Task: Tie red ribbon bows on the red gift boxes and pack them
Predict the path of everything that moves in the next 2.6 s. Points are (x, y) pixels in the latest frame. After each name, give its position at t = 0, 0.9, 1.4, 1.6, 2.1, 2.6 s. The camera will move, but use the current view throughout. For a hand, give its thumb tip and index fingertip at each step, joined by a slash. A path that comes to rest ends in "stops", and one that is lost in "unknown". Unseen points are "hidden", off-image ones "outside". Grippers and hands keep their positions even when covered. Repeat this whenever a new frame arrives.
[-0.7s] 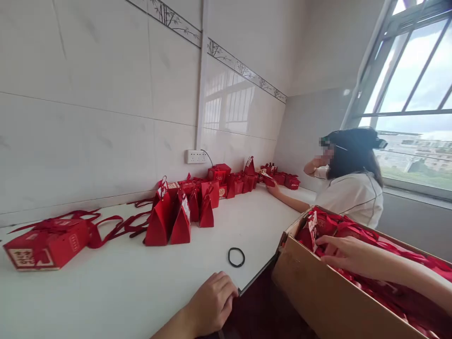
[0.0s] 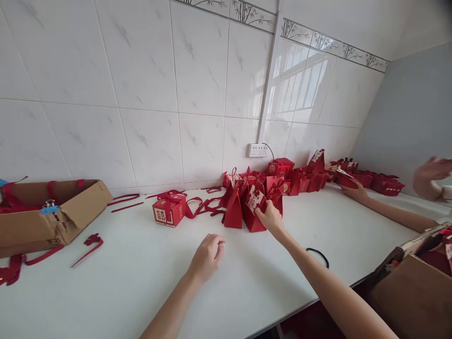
red triangular gift box with white picture card: (254, 210) (272, 233) (293, 261) (307, 276) (277, 259) (291, 274)
left hand: (219, 244)/(224, 246) (233, 242)/(232, 245) (268, 286)/(250, 243) (268, 301)/(253, 271) (262, 290)/(244, 243) (251, 269)/(250, 242)

